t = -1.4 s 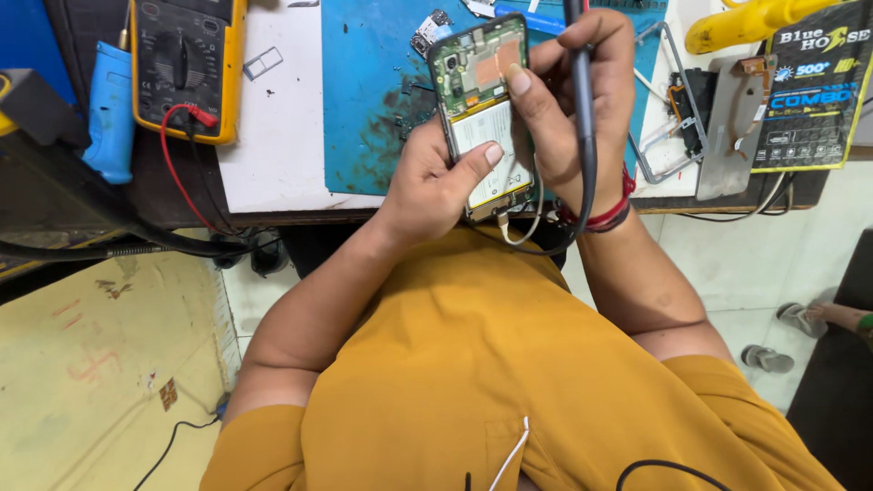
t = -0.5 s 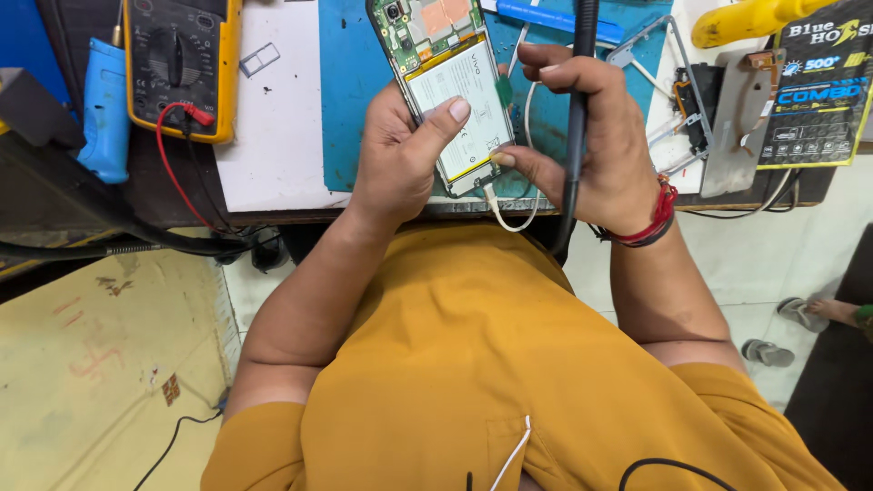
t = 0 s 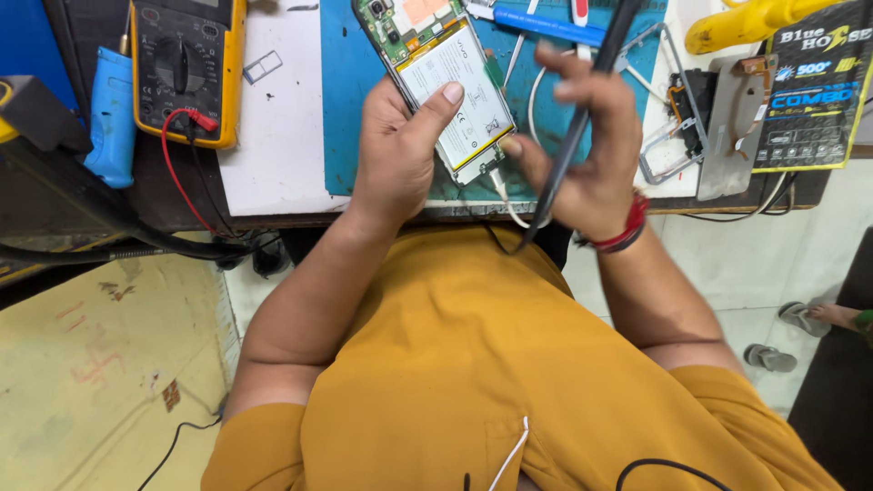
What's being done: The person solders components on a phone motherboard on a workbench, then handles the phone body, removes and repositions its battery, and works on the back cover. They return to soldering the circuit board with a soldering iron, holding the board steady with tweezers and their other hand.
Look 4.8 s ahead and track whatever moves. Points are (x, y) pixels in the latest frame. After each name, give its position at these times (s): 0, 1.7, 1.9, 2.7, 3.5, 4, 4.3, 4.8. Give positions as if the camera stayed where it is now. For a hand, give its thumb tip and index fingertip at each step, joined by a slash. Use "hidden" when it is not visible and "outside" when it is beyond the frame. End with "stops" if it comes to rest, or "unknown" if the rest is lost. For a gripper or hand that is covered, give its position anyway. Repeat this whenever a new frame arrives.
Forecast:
smartphone with open back: (439, 79) outside stops
grey soldering iron: (584, 109) (681, 149) (592, 142) (504, 154) (497, 165) stops
green circuit board: hidden hidden (446, 102) (417, 109) stops
white charging cable: (521, 221) (549, 119) stops
right hand: (492, 150)/(552, 84) (662, 168)/(699, 132) (578, 147)/(598, 112) (460, 137)/(476, 118) (462, 141)/(471, 143) stops

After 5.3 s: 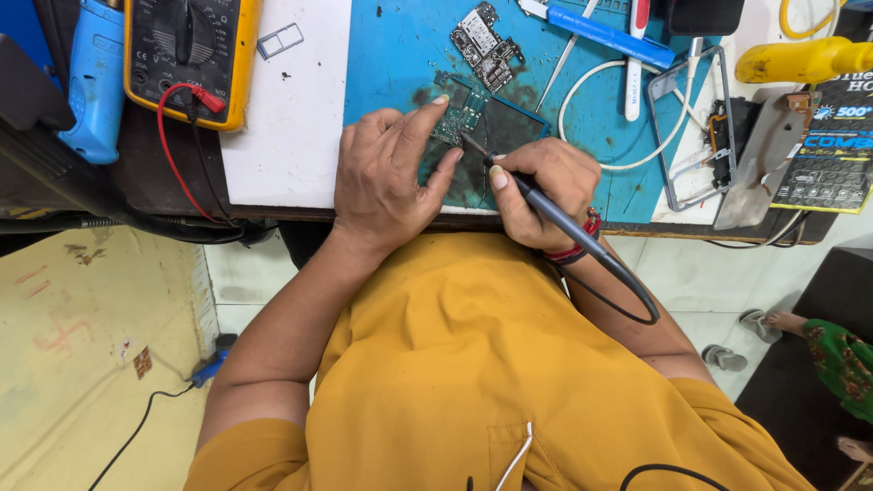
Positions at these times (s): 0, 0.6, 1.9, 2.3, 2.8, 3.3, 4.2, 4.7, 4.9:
grey soldering iron: (537, 198) (537, 200) (550, 201) (602, 212) (606, 218) (554, 203) (544, 203) stops
green circuit board: (461, 112) (460, 113) (460, 117) (456, 127) (465, 135) (462, 128) stops
left hand: (454, 154)/(441, 97) (456, 154)/(441, 99) (437, 158)/(441, 107) (447, 155)/(441, 116) (456, 167)/(442, 97) stops
right hand: (497, 167)/(508, 166) (496, 169)/(506, 168) (511, 161)/(518, 158) (566, 168)/(570, 171) (550, 168)/(561, 174) (515, 166)/(524, 161) (504, 169)/(514, 165) stops

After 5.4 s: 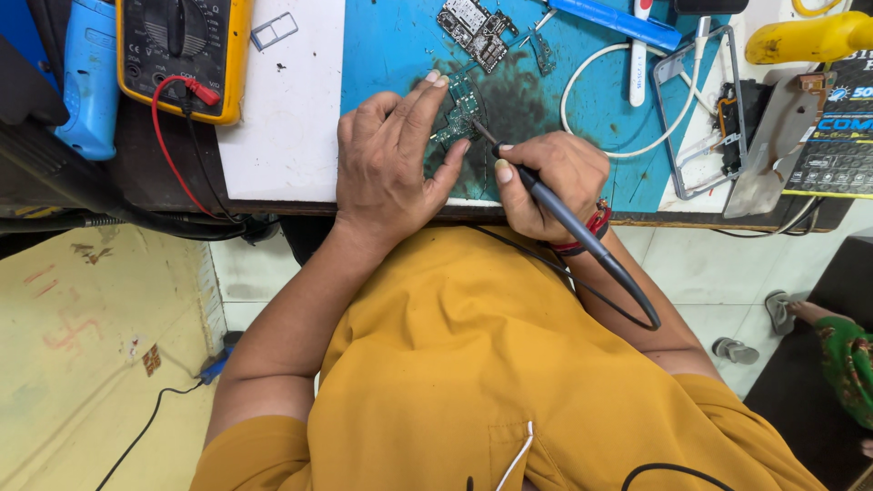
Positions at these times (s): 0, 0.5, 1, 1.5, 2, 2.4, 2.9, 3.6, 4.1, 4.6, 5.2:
grey soldering iron: (543, 192) (540, 194) (544, 193) (543, 192) (541, 198) (546, 204) (549, 215) (546, 203) stops
green circuit board: (458, 112) (458, 112) (459, 112) (459, 112) (463, 114) (473, 127) (481, 143) (477, 122) stops
right hand: (504, 158)/(513, 154) (504, 160)/(511, 156) (505, 157)/(513, 155) (503, 159)/(512, 155) (503, 159)/(512, 156) (504, 166)/(514, 161) (507, 179)/(517, 174) (507, 168)/(515, 160) stops

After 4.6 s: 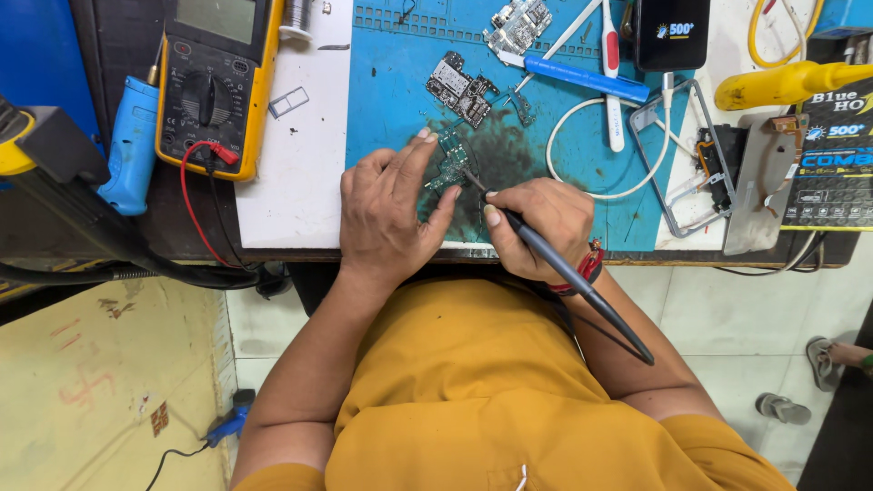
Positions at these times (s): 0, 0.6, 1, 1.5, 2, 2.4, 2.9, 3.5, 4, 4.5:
smartphone with open back: (671, 27) (671, 27) (671, 27) (648, 44) (661, 74) (543, 152) (466, 275) (474, 241) (487, 176) (480, 176)
grey soldering iron: (532, 239) (533, 241) (590, 227) (686, 57) (717, 102) (623, 257) (581, 350) (596, 305) (613, 233) (594, 239)
green circuit board: (450, 161) (453, 165) (459, 176) (454, 190) (459, 191) (455, 205) (455, 205) (455, 205) hidden hidden
white charging cable: (607, 198) (607, 198) (607, 198) (607, 198) (592, 221) (552, 206) (550, 203) (549, 196) (559, 133) (555, 135)
left hand: (451, 193)/(429, 135) (454, 193)/(432, 138) (453, 195)/(436, 139) (449, 202)/(429, 144) (452, 202)/(432, 147) (464, 226)/(446, 162) (441, 257)/(445, 233) (457, 246)/(450, 226) (462, 206)/(464, 184) (477, 224)/(486, 214)
right hand: (492, 205)/(498, 199) (492, 207)/(498, 201) (580, 152)/(578, 136) (676, 30)/(725, 20) (676, 46)/(790, 22) (575, 207)/(621, 246) (543, 329)/(555, 360) (530, 286)/(584, 300) (535, 233)/(612, 195) (535, 227)/(584, 199)

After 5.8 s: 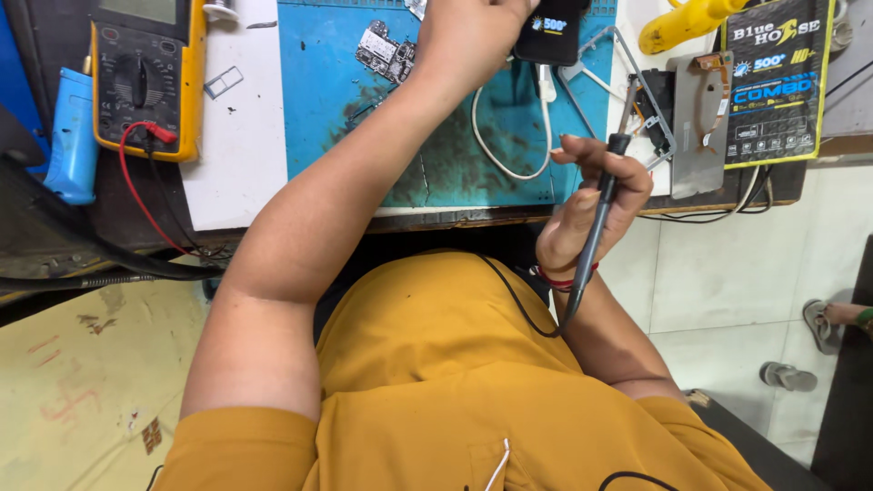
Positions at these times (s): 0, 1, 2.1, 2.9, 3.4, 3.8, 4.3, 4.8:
grey soldering iron: (604, 198) (459, 149) (457, 130) (448, 169) (445, 169) (442, 169) (450, 170) (495, 150)
green circuit board: hidden (377, 100) (377, 82) (350, 97) (348, 95) (349, 96) (352, 101) (378, 131)
white charging cable: (518, 176) (534, 148) stops
left hand: outside/(522, 2) (381, 155)/(338, 92) (382, 140)/(348, 83) (362, 148)/(328, 89) (363, 147)/(329, 88) (364, 147)/(331, 91) (365, 151)/(332, 94) (367, 167)/(371, 118)
right hand: (585, 198)/(610, 155) (416, 142)/(426, 115) (412, 119)/(422, 100) (407, 144)/(415, 141) (405, 143)/(414, 142) (400, 144)/(409, 142) (410, 146)/(416, 141) (460, 129)/(480, 111)

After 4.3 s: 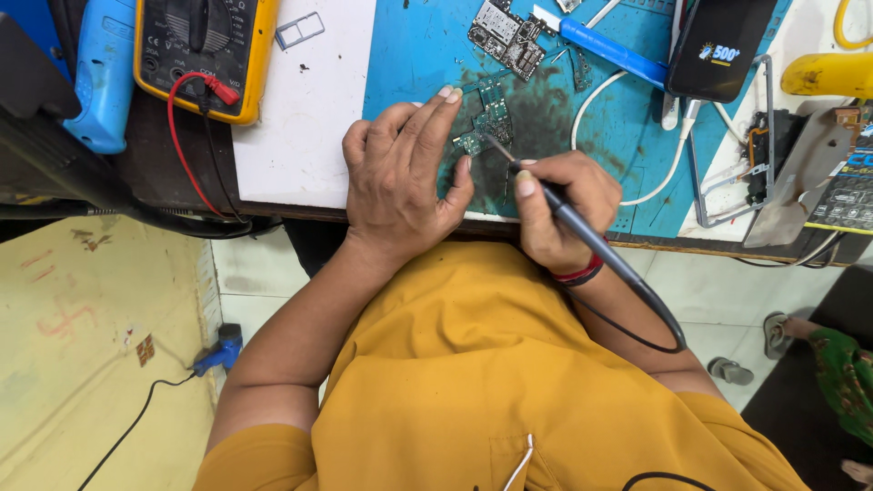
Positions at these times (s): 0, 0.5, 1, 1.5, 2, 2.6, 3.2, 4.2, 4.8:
grey soldering iron: (566, 213) (617, 196) (603, 228) (571, 225) (569, 225) (566, 225) (563, 224) (585, 217) (579, 232)
green circuit board: (487, 123) (501, 159) (501, 140) (494, 132) (492, 131) (492, 130) (492, 130) (498, 136) (497, 137)
black circuit board with silver shields: (506, 37) (503, 43) (417, 53) stops
left hand: (463, 159)/(449, 93) (462, 178)/(490, 133) (483, 161)/(478, 126) (477, 156)/(478, 147) (476, 156)/(478, 144) (477, 154)/(478, 145) (476, 155)/(477, 144) (494, 173)/(478, 135) (492, 174)/(481, 135)
right hand: (523, 172)/(532, 168) (585, 164)/(610, 145) (569, 187)/(578, 178) (529, 182)/(542, 182) (531, 180)/(541, 176) (529, 180)/(540, 179) (528, 179)/(540, 178) (555, 166)/(563, 168) (540, 188)/(550, 189)

